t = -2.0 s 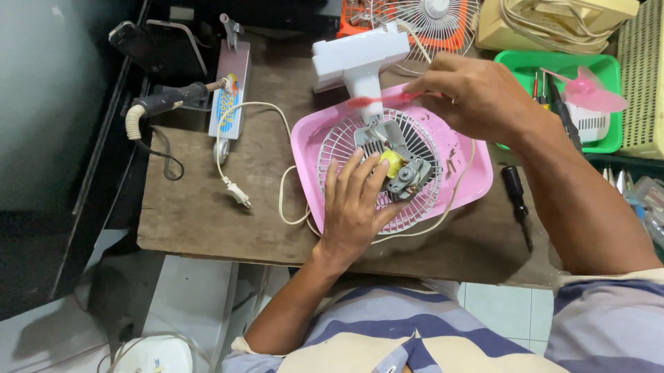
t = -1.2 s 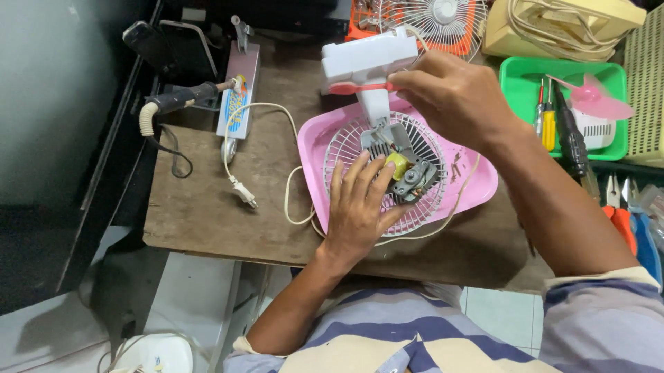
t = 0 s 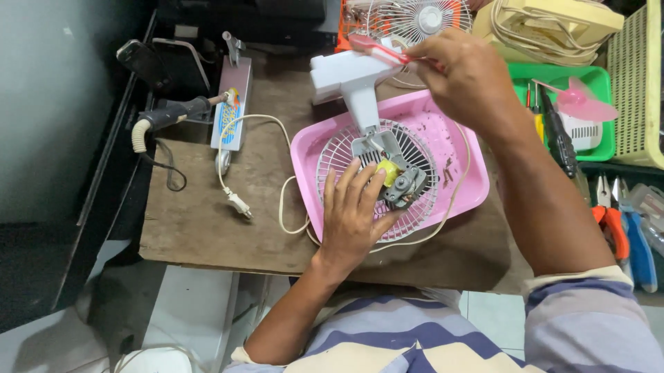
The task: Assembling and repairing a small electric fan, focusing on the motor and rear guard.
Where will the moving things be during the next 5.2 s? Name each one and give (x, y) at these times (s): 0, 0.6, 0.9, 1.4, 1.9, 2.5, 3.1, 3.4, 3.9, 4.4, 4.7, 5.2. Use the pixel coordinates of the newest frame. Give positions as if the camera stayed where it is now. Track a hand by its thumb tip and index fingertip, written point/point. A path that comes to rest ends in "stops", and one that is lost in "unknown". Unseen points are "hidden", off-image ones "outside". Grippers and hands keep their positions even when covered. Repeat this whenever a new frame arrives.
red toothbrush: (394, 55) (451, 55) (501, 126) (511, 187) hidden hidden (494, 217) stops
fan motor with yellow coil: (400, 182) (401, 182) (400, 183) (400, 183) (400, 183) (400, 183) (398, 181) (398, 181) (399, 175) (409, 160) (407, 160) (397, 166)
left hand: (406, 212)/(382, 173) (409, 217)/(381, 174) (329, 204)/(329, 208) (293, 193)/(297, 217) (299, 177)/(287, 157) (320, 173)/(320, 161) (358, 173)/(356, 152) (359, 176)/(357, 155) (361, 180)/(357, 159) (361, 182)/(359, 161) (372, 183)/(361, 158) (392, 189)/(374, 146)
right hand: (412, 62)/(407, 54) (471, 68)/(463, 59) (516, 150)/(513, 132) (518, 207)/(520, 187) (497, 201)/(498, 187) (448, 191)/(459, 160) (391, 209)/(419, 159) (391, 208)/(418, 160) (391, 200)/(418, 155) (411, 179)/(428, 142) (403, 182)/(426, 142) (386, 188)/(420, 148)

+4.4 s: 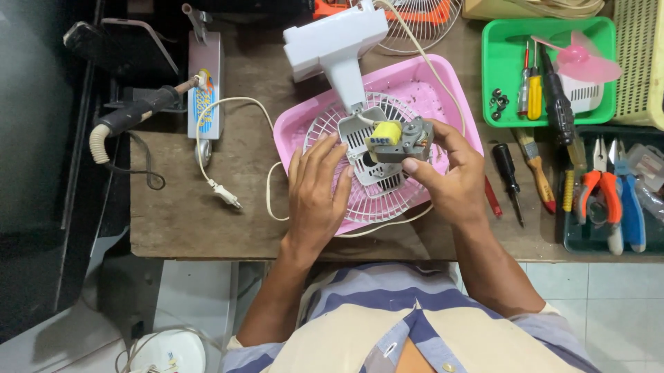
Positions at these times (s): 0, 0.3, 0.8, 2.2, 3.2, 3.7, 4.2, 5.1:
fan motor with yellow coil: (400, 141) (398, 142) (388, 149) (382, 146) (379, 148) stops
left hand: (351, 168)/(347, 147) (362, 169)/(349, 143) (384, 174)/(362, 131) (372, 165)/(363, 133) (361, 164)/(362, 127) (328, 164)/(328, 143) (271, 179)/(248, 156) (276, 168)/(269, 150)
right hand: (402, 163)/(419, 121) (395, 166)/(418, 122) (377, 174)/(411, 130) (368, 172)/(405, 134) (401, 157)/(402, 136) (558, 156)/(527, 169) unknown

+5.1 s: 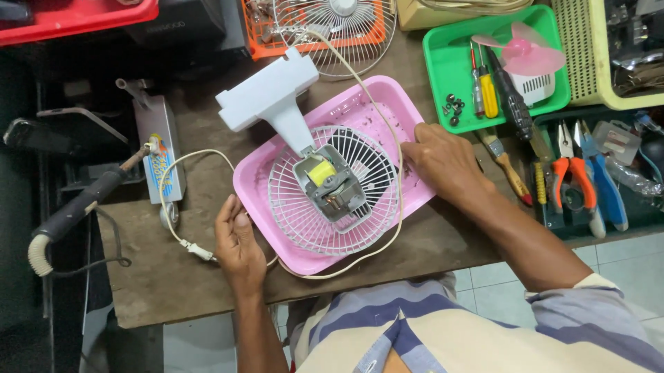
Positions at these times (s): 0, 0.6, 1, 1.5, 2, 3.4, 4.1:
pink plastic tray: (335, 175) (337, 176) (341, 175) (343, 186) stops
left hand: (238, 218)/(229, 199) (253, 215)/(244, 199) (249, 202)/(241, 187) (232, 177)/(199, 155) (269, 119)/(219, 68) (274, 114)/(248, 74) (248, 128)/(195, 82)
right hand: (405, 152)/(413, 159) (424, 164)/(424, 158) (437, 171)/(440, 145) (437, 162)/(438, 141) (339, 57)/outside (343, 74)/(333, 59) (385, 89)/(401, 93)

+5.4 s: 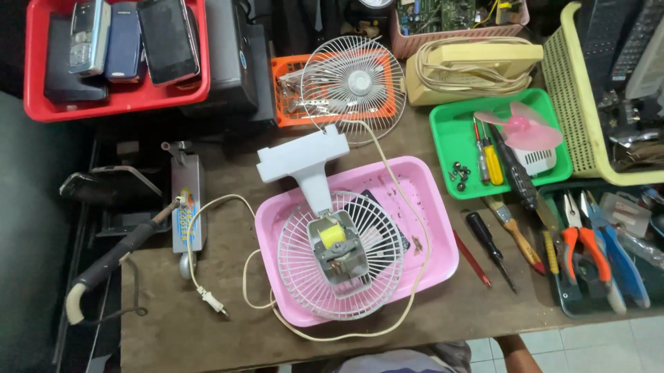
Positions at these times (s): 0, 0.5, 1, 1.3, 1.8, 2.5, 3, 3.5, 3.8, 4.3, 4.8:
fan motor with yellow coil: (339, 250) (339, 250) (339, 250) (339, 250) (339, 250) (347, 259) (346, 250) (335, 233) (336, 240) (339, 234) (340, 233)
right hand: (465, 331)/(463, 313) (457, 319)/(457, 310) (465, 341)/(469, 341) outside (409, 317)/(397, 285) (389, 287)/(370, 251) (364, 266)/(354, 243) (369, 269)/(337, 223) (343, 267)/(328, 226) (342, 257)/(336, 219) (334, 270)/(333, 221)

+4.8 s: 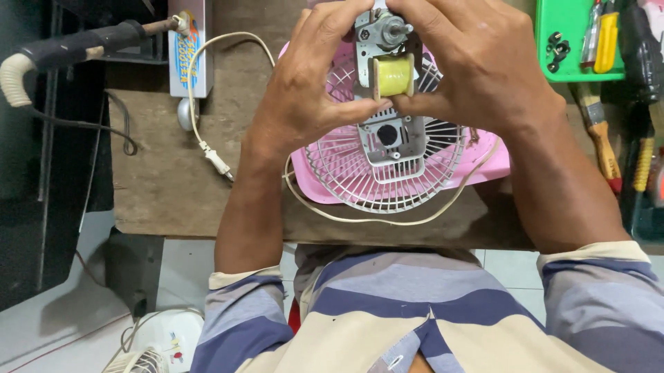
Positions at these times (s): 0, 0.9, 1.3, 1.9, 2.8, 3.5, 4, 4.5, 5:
fan motor with yellow coil: (388, 52) (408, 50) (402, 53) (382, 65) (384, 72) (385, 76) (388, 70) (382, 70) (370, 66)
left hand: (392, 99)/(370, 5) (407, 94)/(376, 12) (407, 102)/(380, 8) (389, 115)/(375, 17) (384, 135)/(380, 27) (387, 141)/(381, 28) (375, 80)/(383, 29) (369, 65)/(381, 31) (358, 52)/(378, 23)
right hand: (376, 92)/outside (413, 103)/outside (431, 51)/(413, 21) (415, 50)/(405, 22) (411, 60)/(400, 26) (409, 67)/(401, 28) (415, 66)/(405, 28) (420, 66)/(405, 27) (418, 75)/(409, 30)

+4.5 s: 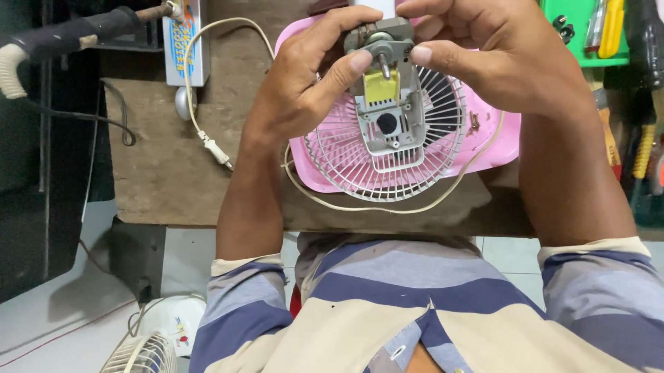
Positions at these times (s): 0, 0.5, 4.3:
fan motor with yellow coil: (380, 58) (372, 53) (403, 89)
left hand: (365, 55)/(378, 19) (355, 42)/(375, 11) (409, 116)/(411, 70)
right hand: (418, 55)/(403, 14) (415, 63)/(407, 17) outside

